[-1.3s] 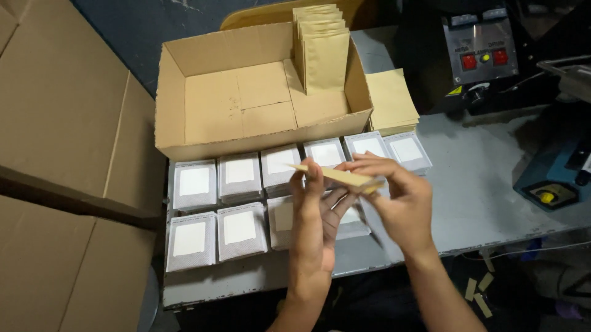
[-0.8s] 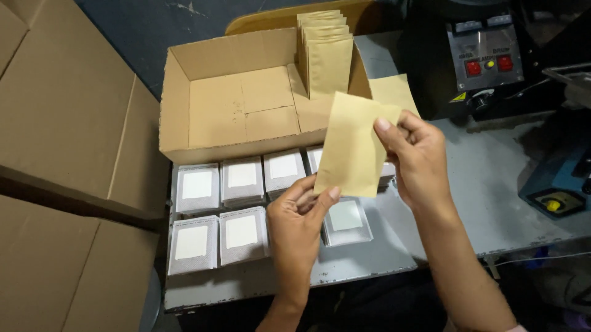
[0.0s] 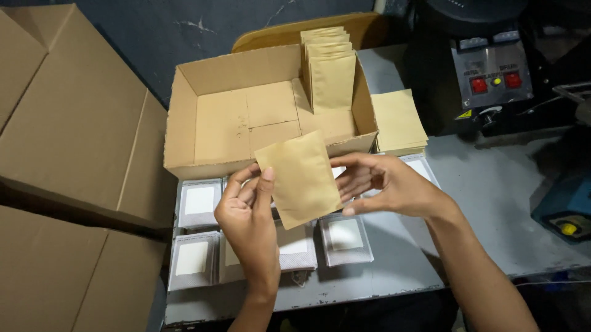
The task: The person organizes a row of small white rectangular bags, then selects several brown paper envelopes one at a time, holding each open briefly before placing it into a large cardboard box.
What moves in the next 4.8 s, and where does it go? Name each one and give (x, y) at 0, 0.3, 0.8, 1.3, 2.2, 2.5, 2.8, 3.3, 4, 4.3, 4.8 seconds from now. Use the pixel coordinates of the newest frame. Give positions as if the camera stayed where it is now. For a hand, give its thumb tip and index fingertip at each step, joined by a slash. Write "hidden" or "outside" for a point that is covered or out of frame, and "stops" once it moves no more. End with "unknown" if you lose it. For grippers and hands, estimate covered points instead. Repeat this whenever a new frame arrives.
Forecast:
brown paper envelope: (298, 179) (331, 138) (331, 89) stops
brown paper envelope: (398, 119) (398, 119) (398, 119) (397, 119) (396, 120) (396, 119) (421, 91) (332, 152) (317, 154) (320, 157) (324, 173)
left hand: (269, 169)/(266, 169) (298, 138)/(298, 136) (312, 86)/(311, 81) (309, 91)/(311, 84) (327, 116)/(318, 88) (332, 148)/(319, 118) (342, 181)/(332, 158) (307, 173)/(305, 170) (289, 176)/(290, 170) (287, 174)/(281, 165) (307, 189)/(299, 176)
right hand: (345, 218)/(325, 166) (355, 123)/(355, 113) (361, 77)/(360, 72) (359, 79)/(358, 78) (390, 132)/(413, 101) (393, 138)/(417, 99) (428, 92)/(435, 90) (339, 156)/(346, 138) (359, 145)/(347, 139) (353, 158)/(353, 144) (363, 150)/(353, 133)

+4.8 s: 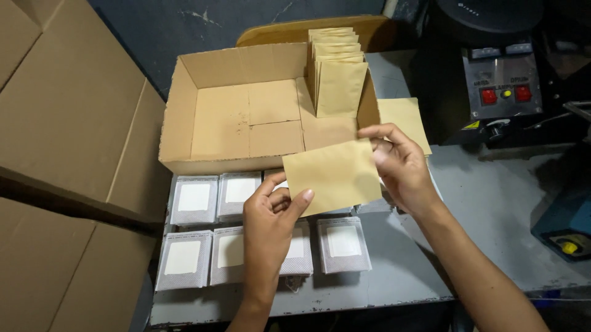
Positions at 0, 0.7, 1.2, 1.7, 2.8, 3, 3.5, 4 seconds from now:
brown paper envelope: (332, 177) (347, 166) (337, 183) (315, 177) (322, 177) (320, 189) (339, 166) (327, 184)
left hand: (310, 192)/(302, 177) (331, 199)/(328, 208) (305, 184)/(281, 162) (285, 186)/(282, 191) (290, 186)/(290, 185) (288, 185)/(295, 176) (301, 196)/(292, 180) (283, 182)/(287, 180)
right hand: (372, 155)/(361, 136) (356, 179)/(343, 152) (371, 163)/(349, 143) (352, 174)/(369, 159) (356, 175)/(341, 168) (361, 172)/(346, 184) (383, 150)/(363, 158) (369, 166)/(345, 169)

